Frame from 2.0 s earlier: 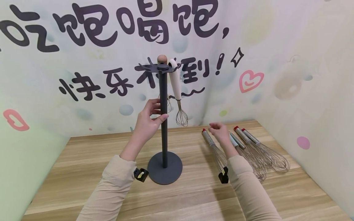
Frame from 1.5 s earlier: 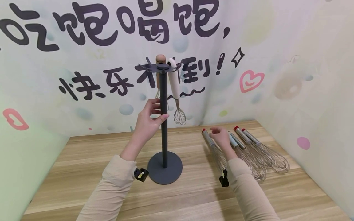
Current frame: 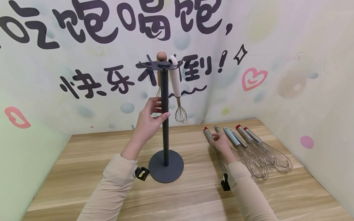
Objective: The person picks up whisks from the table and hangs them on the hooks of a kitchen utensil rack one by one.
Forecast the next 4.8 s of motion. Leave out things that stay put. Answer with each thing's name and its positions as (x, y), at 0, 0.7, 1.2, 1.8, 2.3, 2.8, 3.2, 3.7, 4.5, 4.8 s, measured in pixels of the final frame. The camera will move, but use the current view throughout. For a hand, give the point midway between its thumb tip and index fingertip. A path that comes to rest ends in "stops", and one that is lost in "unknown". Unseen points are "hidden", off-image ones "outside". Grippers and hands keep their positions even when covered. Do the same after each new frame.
steel whisk with red cap: (215, 148) (215, 148) (215, 147) (215, 146) (215, 144) (214, 138) (214, 133) (211, 126) (209, 117) (208, 114)
right hand: (212, 139) (212, 140) (212, 140) (213, 139) (212, 135) (211, 129) (210, 122) (208, 115) (207, 107) (206, 104)

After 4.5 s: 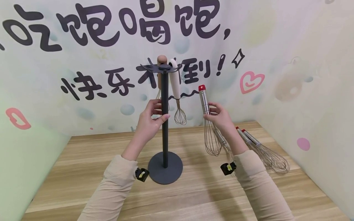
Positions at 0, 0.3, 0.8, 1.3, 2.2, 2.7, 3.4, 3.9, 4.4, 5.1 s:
steel whisk with red cap: (208, 118) (207, 116) (208, 110) (205, 107) (201, 98) (197, 97) (200, 94) (199, 94) (200, 94) (196, 98)
right hand: (205, 109) (205, 106) (206, 99) (203, 97) (199, 88) (194, 88) (195, 86) (195, 86) (195, 86) (190, 90)

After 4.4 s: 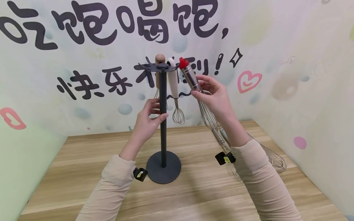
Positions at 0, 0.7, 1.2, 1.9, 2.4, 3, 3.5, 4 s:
steel whisk with red cap: (199, 93) (195, 97) (187, 102) (181, 104) (179, 104) (178, 104) (175, 104) (175, 104)
right hand: (194, 85) (189, 89) (184, 94) (179, 98) (178, 100) (179, 102) (176, 102) (180, 102)

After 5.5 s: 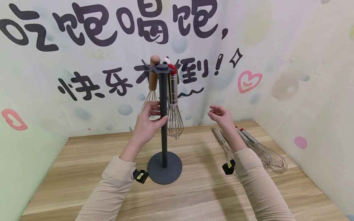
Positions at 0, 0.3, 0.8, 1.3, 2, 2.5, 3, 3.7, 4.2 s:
right hand: (209, 110) (213, 114) (218, 122) (220, 128) (222, 136) (222, 138) (222, 139) (223, 141) (223, 142)

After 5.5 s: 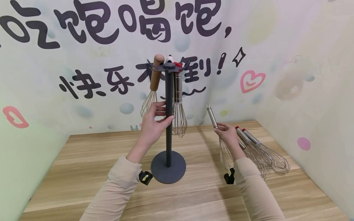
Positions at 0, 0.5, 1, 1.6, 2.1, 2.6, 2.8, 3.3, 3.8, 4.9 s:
all-steel whisk with hanging loop: (218, 134) (215, 126) (210, 117) (209, 110) (206, 104) (204, 103) (203, 104) (200, 105) (197, 107) (190, 110)
right hand: (215, 126) (211, 118) (208, 110) (205, 103) (205, 98) (203, 98) (202, 99) (199, 101) (196, 103) (187, 106)

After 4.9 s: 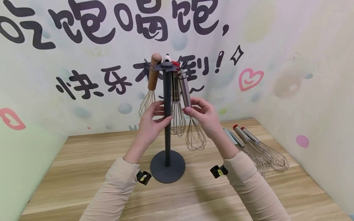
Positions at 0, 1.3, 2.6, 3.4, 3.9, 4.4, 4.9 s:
all-steel whisk with hanging loop: (189, 109) (185, 109) (185, 107) (182, 105) stops
right hand: (185, 105) (183, 105) (184, 103) (184, 103) (191, 102) (209, 106) (221, 115)

